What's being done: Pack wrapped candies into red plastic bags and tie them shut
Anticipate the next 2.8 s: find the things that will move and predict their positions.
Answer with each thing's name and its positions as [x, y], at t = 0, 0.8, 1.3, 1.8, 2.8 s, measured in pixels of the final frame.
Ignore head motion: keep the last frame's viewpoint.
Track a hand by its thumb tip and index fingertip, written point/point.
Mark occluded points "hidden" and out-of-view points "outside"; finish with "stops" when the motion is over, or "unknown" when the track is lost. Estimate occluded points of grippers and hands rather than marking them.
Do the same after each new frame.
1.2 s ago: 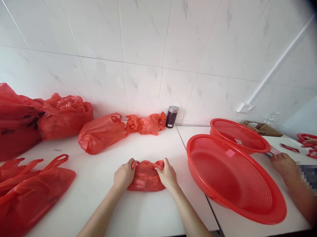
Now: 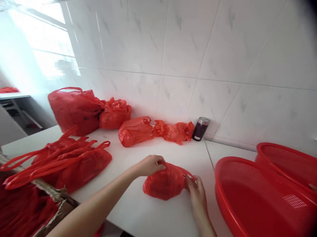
small filled red plastic bag: [165, 182] [93, 174] [99, 162] stops
thin red plastic bag: [176, 132] [176, 132] [176, 132] [181, 126] [169, 174]
left hand: [163, 167]/[164, 169] [105, 164]/[107, 154] [169, 150]/[171, 144] [173, 118]/[173, 118] [165, 177]/[167, 172]
right hand: [188, 176]/[189, 182] [182, 177]/[184, 182] [179, 190]/[180, 193] unknown

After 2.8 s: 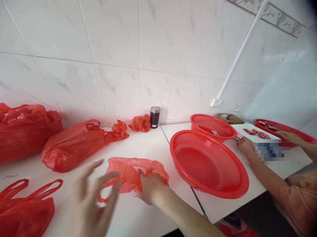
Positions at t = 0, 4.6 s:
thin red plastic bag: [134, 174] [145, 191]
handful of wrapped candies: [258, 134] [186, 142]
left hand: [126, 183]/[129, 176] [120, 186]/[118, 170]
right hand: [135, 196]/[139, 173] [185, 141]/[184, 135]

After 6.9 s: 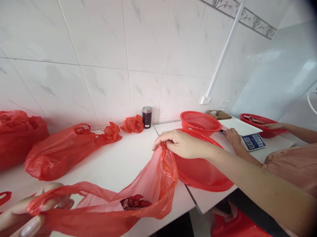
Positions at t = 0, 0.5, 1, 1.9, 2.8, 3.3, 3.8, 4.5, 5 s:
thin red plastic bag: [129, 204] [125, 204] [127, 203] [132, 193] [129, 194] [135, 185] [133, 202] [127, 188] [127, 182]
handful of wrapped candies: [135, 202] [119, 204] hidden hidden hidden hidden hidden hidden hidden
right hand: [170, 147]/[154, 152] [152, 162]/[150, 153] [156, 141]/[158, 144] [130, 160]/[125, 153] [141, 165]/[135, 170] [138, 151]/[129, 151] [136, 154]/[134, 156] [141, 166]/[137, 159] [147, 164]/[143, 162]

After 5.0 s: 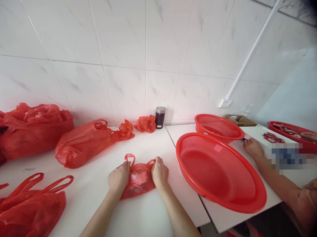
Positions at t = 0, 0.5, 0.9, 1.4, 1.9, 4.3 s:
thin red plastic bag: [138, 180] [137, 179] [139, 178] [139, 176] [124, 181] outside
right hand: [158, 165]/[154, 162] [164, 160]/[161, 159] [160, 150]/[157, 150] [144, 166]/[146, 157] [150, 168]/[149, 169] outside

